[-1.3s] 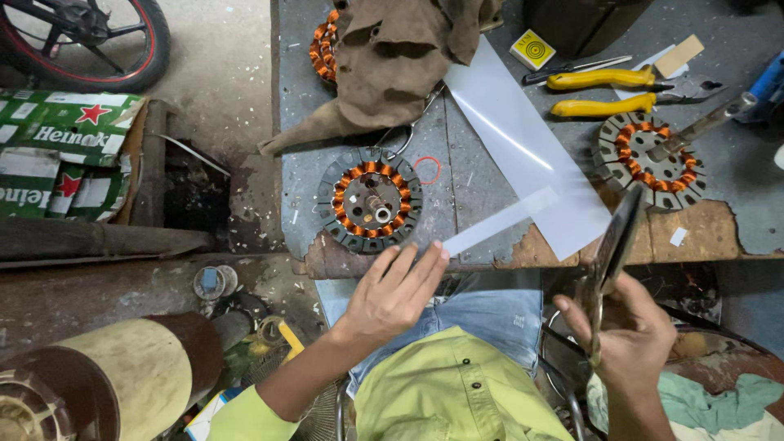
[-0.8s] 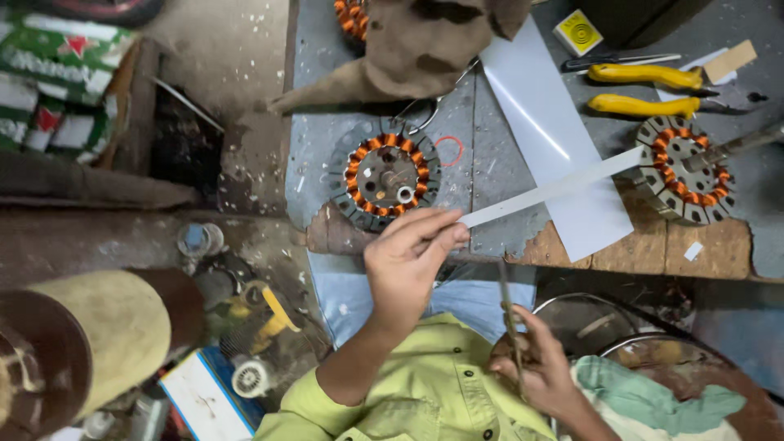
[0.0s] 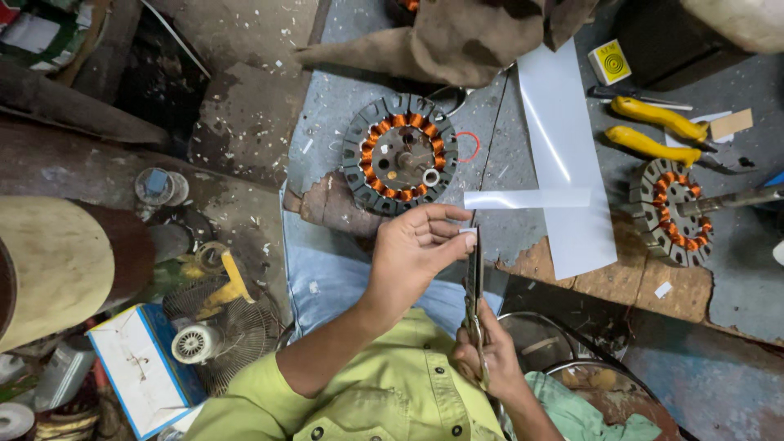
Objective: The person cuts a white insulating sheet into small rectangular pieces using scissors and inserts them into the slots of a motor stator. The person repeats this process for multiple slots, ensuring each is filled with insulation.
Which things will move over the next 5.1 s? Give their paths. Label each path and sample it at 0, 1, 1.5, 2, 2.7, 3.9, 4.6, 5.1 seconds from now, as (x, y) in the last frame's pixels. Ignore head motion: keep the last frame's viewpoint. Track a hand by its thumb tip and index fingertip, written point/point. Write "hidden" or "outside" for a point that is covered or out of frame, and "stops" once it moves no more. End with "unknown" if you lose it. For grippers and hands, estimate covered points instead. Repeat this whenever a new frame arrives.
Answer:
large steel scissors: (475, 294) (559, 203) stops
motor stator with copper coils: (401, 156) (401, 156) (401, 156) (433, 215) (437, 221) (444, 225) (438, 231) (438, 254)
small white insulation piece: (468, 232) (480, 295) (521, 274) (454, 239) (449, 237) (459, 238) hidden hidden
left hand: (468, 242)/(468, 219) (435, 293)/(453, 284) (391, 160)/(370, 114) (424, 239)/(426, 194) (431, 242)/(439, 207) (430, 247)/(444, 205) (442, 273)/(441, 198) (452, 299)/(433, 226)
right hand: (453, 352)/(469, 293) (499, 302)/(502, 294) (530, 284)/(542, 265) (454, 255)/(460, 248) (466, 250)/(457, 239) (467, 269)/(456, 234) (454, 250)/(490, 206) (454, 268)/(467, 243)

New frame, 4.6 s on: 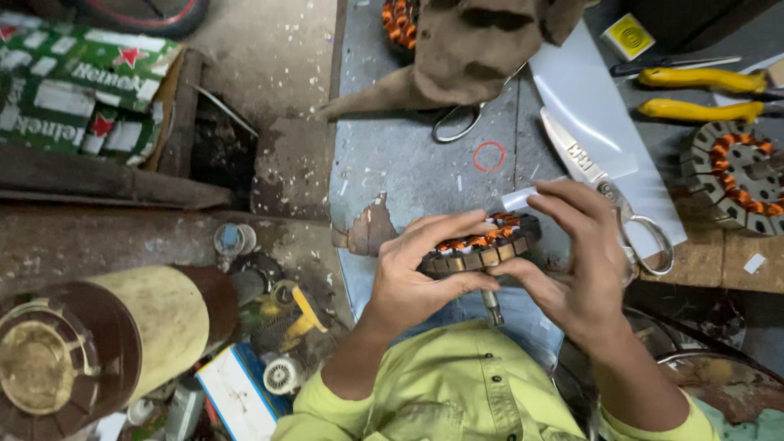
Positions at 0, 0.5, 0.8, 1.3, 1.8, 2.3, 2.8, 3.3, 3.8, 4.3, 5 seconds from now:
large steel scissors: (606, 190) (606, 190) (606, 190) (606, 190) (606, 190) (606, 190) (606, 190) (606, 190) (602, 180) (633, 275) (547, 307)
motor stator with copper coils: (479, 245) (485, 267) (483, 266) (468, 215) (459, 214) (454, 187) (469, 192) (440, 170) (433, 177) stops
long white insulation strip: (557, 185) (557, 185) (557, 185) (557, 185) (557, 185) (557, 185) (557, 185) (557, 185) (557, 185) (521, 213) (586, 221)
left hand: (493, 285)/(475, 213) (509, 309)/(473, 241) (503, 305)/(473, 241) (469, 237)/(454, 186) (466, 232)/(455, 200) (457, 199)/(438, 162) (471, 205)/(454, 166) (431, 166)/(397, 129) (506, 279)/(515, 207) (481, 278)/(495, 259) (521, 243)/(517, 211)
right hand: (500, 260)/(527, 210) (506, 277)/(512, 250) (511, 277)/(510, 250) (498, 217)/(510, 209) (500, 217)/(484, 211) (474, 204)/(469, 191) (493, 205)/(476, 191) (637, 210)/(641, 185) (619, 256)/(635, 183) (593, 309)/(632, 271) (539, 365)/(544, 295)

